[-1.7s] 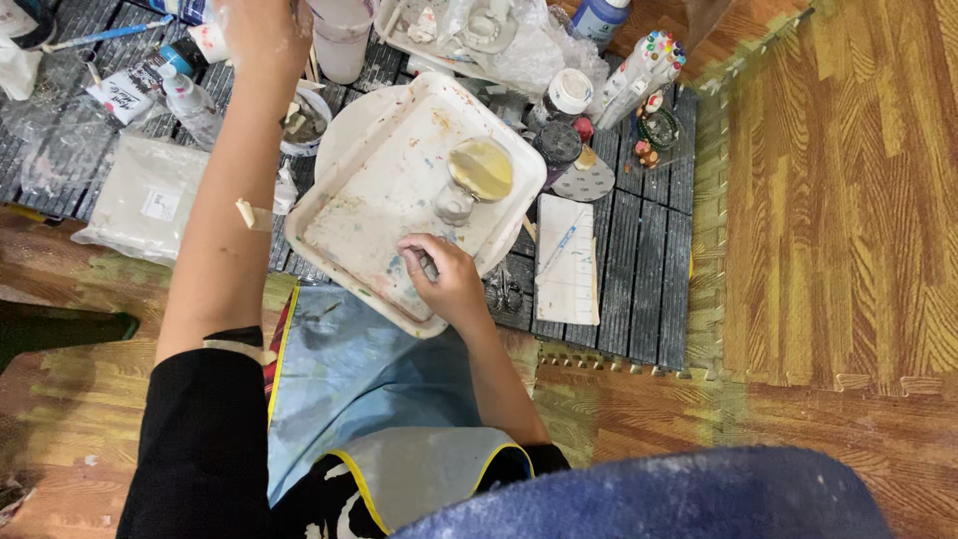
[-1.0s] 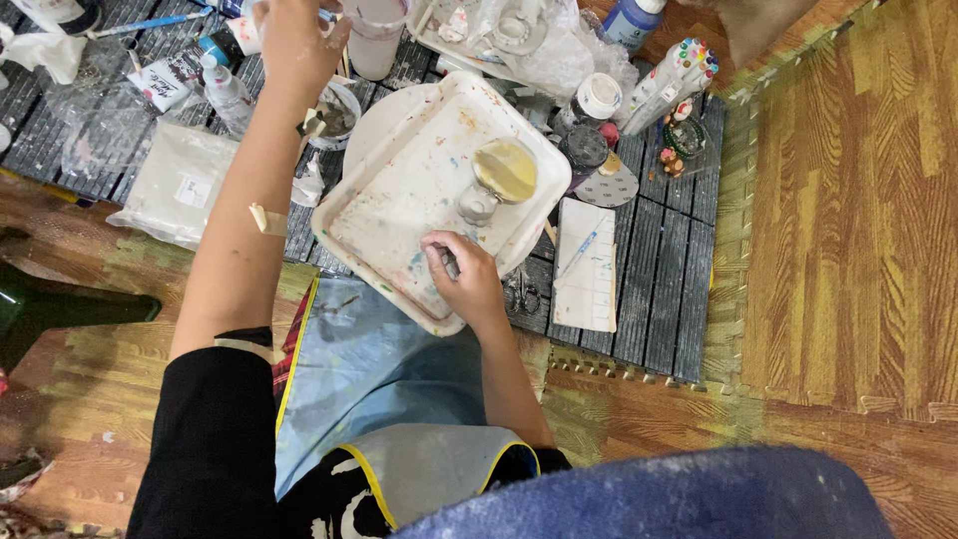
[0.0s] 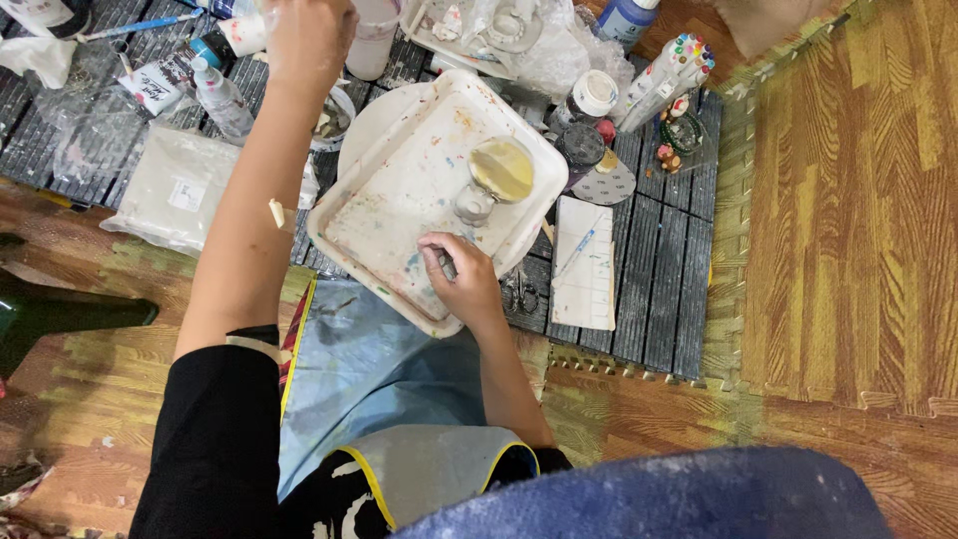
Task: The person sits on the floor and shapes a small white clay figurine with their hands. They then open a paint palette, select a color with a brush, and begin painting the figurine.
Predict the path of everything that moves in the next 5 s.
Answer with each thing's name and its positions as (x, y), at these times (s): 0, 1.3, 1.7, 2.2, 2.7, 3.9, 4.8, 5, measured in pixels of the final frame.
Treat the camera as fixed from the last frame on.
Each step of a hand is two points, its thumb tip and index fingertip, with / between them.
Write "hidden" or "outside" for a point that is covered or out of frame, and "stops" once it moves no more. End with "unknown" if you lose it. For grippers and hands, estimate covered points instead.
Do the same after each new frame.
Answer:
left hand: (349, 19)/(344, 18) (373, 29)/(371, 22) (375, 29)/(368, 31) (372, 36)/(362, 37) (340, 100)/(318, 104) (367, 30)/(367, 40) (338, 85)/(330, 83) (343, 46)/(344, 18)

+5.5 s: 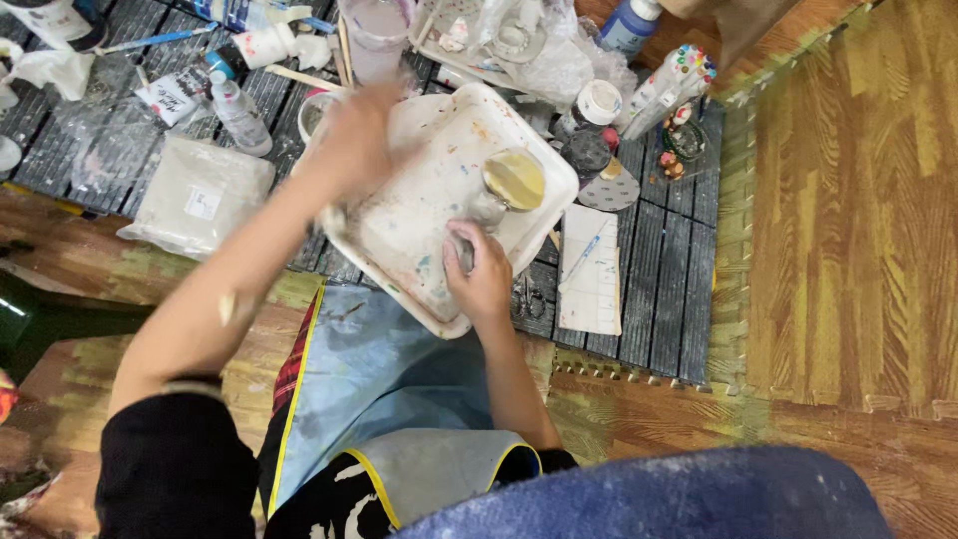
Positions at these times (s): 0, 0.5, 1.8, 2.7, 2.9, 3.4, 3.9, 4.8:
small white clay figurine with key ring: (463, 252) (451, 256) (418, 249) (421, 252) (420, 249) stops
left hand: (419, 149)/(397, 81) (452, 292)/(446, 226) (414, 262)/(424, 235) (428, 273)/(421, 238) (424, 269)/(419, 235) (421, 266)/(408, 233) (424, 263)/(402, 231) (421, 268)/(412, 234)
right hand: (446, 245)/(452, 225) (480, 232)/(475, 213) (441, 256)/(444, 250) (450, 240)/(447, 245) (453, 237)/(443, 240) (437, 256)/(435, 242) (436, 256)/(447, 236) (438, 254)/(445, 239)

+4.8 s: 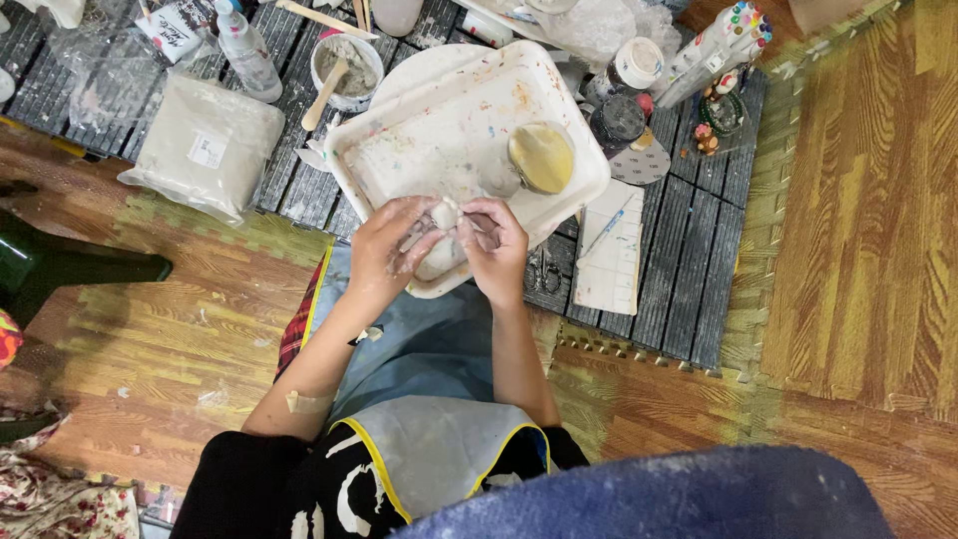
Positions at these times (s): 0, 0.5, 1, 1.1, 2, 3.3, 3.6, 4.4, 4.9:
small white clay figurine with key ring: (445, 214) (438, 220) (438, 205) (443, 196) (443, 196) (443, 196) (433, 179) (454, 182) (460, 146)
left hand: (441, 237)/(433, 201) (444, 239)/(437, 198) (431, 220)/(445, 176) (445, 233)/(447, 165) (410, 225)/(395, 184) (395, 247)/(389, 237) (431, 200)/(418, 167) (422, 205)/(429, 170) (388, 229)/(385, 198)
right hand: (458, 223)/(466, 207) (455, 226)/(462, 207) (479, 221)/(467, 205) (510, 215)/(492, 178) (461, 256)/(472, 209) (506, 250)/(515, 229) (504, 252)/(512, 232) (509, 253)/(514, 235) (542, 252)/(546, 236)

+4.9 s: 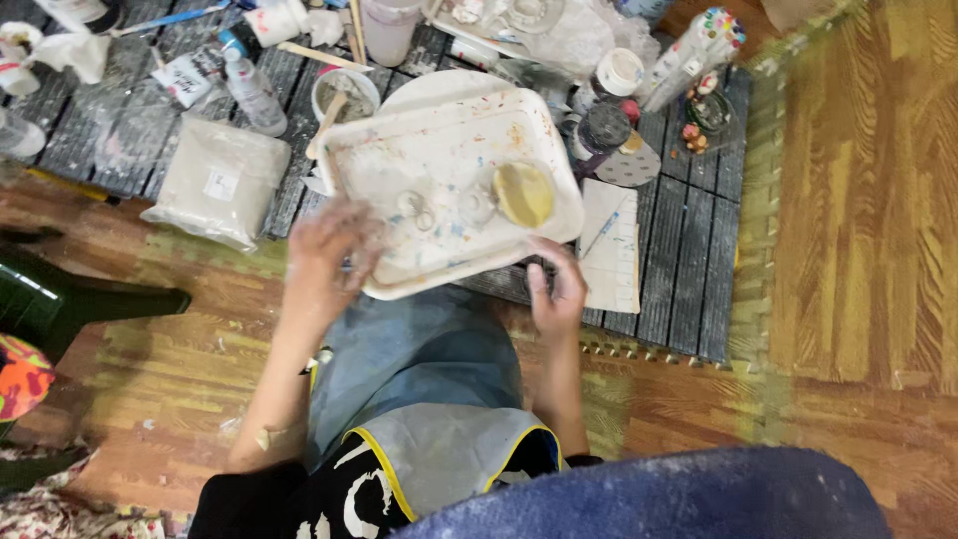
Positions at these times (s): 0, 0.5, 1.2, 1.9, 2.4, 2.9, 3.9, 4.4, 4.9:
white paint-stained plastic tray: (449, 190) (453, 169) (439, 166) (446, 180) (447, 181) (435, 204) (420, 200) stops
white folding paint palette: (609, 247) (609, 247) (609, 247) (609, 247) (609, 247) (609, 247) (621, 244) (539, 219) (488, 200)
thin blue and white sculpting tool: (602, 229) (602, 229) (602, 229) (602, 229) (602, 229) (602, 229) hidden hidden (527, 163)
left hand: (376, 251)/(372, 221) (381, 265)/(376, 239) (426, 276)/(409, 231) (431, 290)/(428, 250) (398, 261)/(385, 231) (395, 285)/(397, 265) (365, 241)/(358, 218) (500, 259)/(485, 203) (451, 179)/(515, 184)
right hand: (530, 265)/(534, 248) (573, 272)/(587, 250) (552, 278)/(553, 258) (552, 272)/(561, 251) (551, 273)/(561, 254) (544, 270)/(555, 248) (598, 259)/(629, 233) (526, 261)/(548, 193) (532, 205)/(527, 177)

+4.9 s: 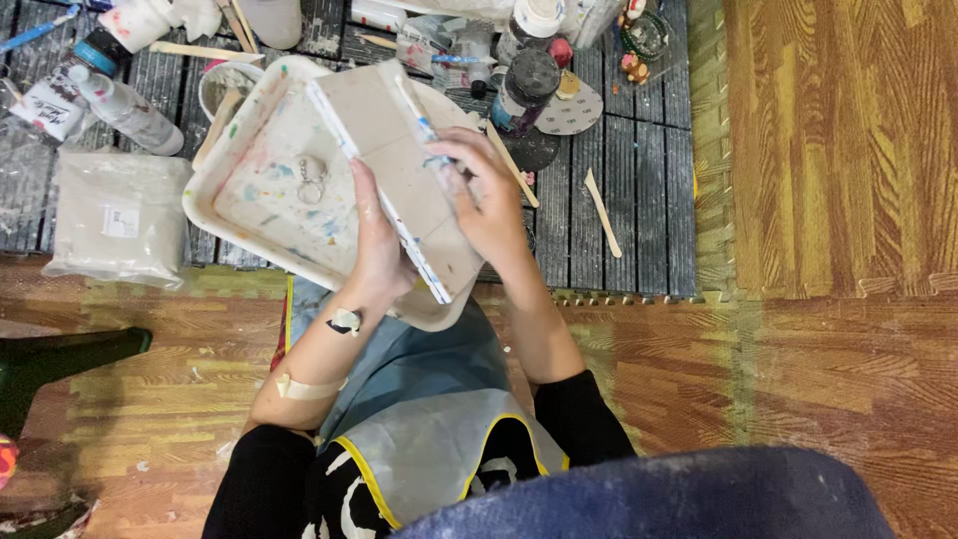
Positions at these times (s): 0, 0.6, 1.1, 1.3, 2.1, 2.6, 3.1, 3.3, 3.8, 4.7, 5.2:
white paint-stained plastic tray: (332, 192) (332, 192) (332, 192) (332, 192) (332, 192) (339, 185) (327, 180) (307, 171) (254, 170) stops
round yellow sponge: (369, 240) (369, 240) (369, 240) (369, 240) (369, 240) (369, 240) (369, 240) (369, 240) (369, 240) (16, 157) (104, 212)
white folding paint palette: (398, 177) (510, 143) (580, 102) (553, 93) (499, 181) (517, 201) (501, 215) (493, 220) (492, 219) (485, 253) (432, 223)
thin blue and white sculpting tool: (424, 127) (582, 197) (576, 214) stops
flat wooden modeling knife: (603, 213) (603, 213) (614, 187) (608, 189) (497, 198) (495, 206) (457, 222) (456, 216) (449, 216) (430, 256) (336, 269)
left hand: (351, 162)/(430, 151) (533, 216)/(516, 119) (571, 199)/(576, 40) (552, 193)/(540, 37) (493, 272)/(464, 191) (326, 338)/(329, 311) (304, 301)/(258, 252) (228, 264)/(209, 213) (225, 177)/(199, 149) outside (124, 245)/(65, 232)
right hand: (449, 171)/(432, 142) (582, 216)/(582, 201) (598, 211)/(607, 191) (605, 215)/(608, 195) (494, 242)/(500, 166) (516, 226)/(519, 185) (504, 241)/(498, 194) (499, 242)/(490, 202) (496, 240)/(488, 202) (482, 282)/(492, 223) (433, 272)/(471, 207)

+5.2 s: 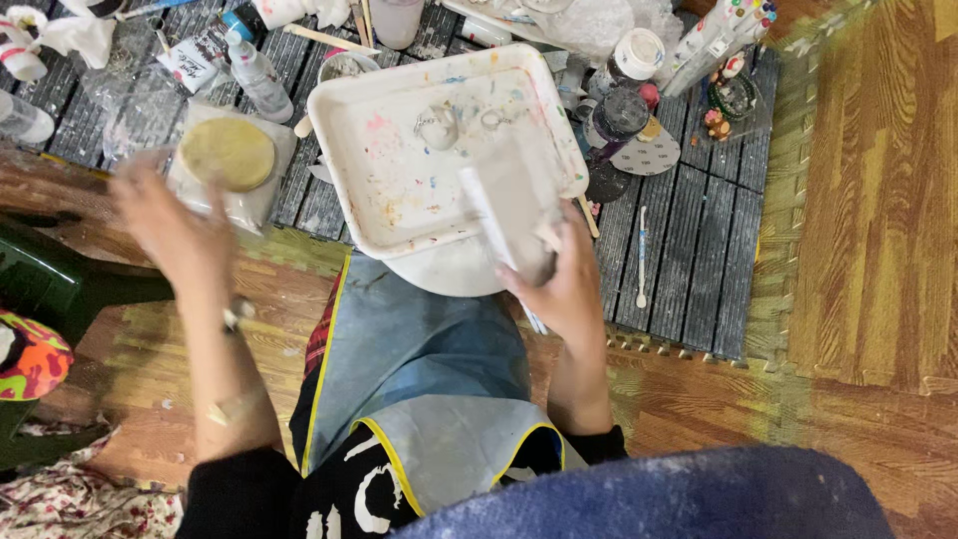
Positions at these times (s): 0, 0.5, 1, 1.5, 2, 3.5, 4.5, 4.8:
white folding paint palette: (512, 225) (442, 244) (408, 246) (426, 228) (432, 226) (439, 220) (368, 172) (308, 164)
flat wooden modeling knife: (549, 235) (460, 237) (427, 243) hidden hidden (647, 248) (629, 213) (629, 213)
left hand: (224, 188)/(180, 166) (430, 263)/(421, 202) (391, 258)/(423, 218) (339, 235)/(385, 223) (320, 224)/(362, 207) (341, 233)/(363, 213) (282, 254)/(292, 218) (229, 267)/(234, 227)
right hand: (498, 271)/(548, 217) (448, 277)/(454, 214) (418, 286)/(432, 220) (508, 222)/(472, 208) (541, 203)/(504, 180) (617, 241)/(628, 252) (637, 256)/(646, 248) (585, 231)/(592, 212)

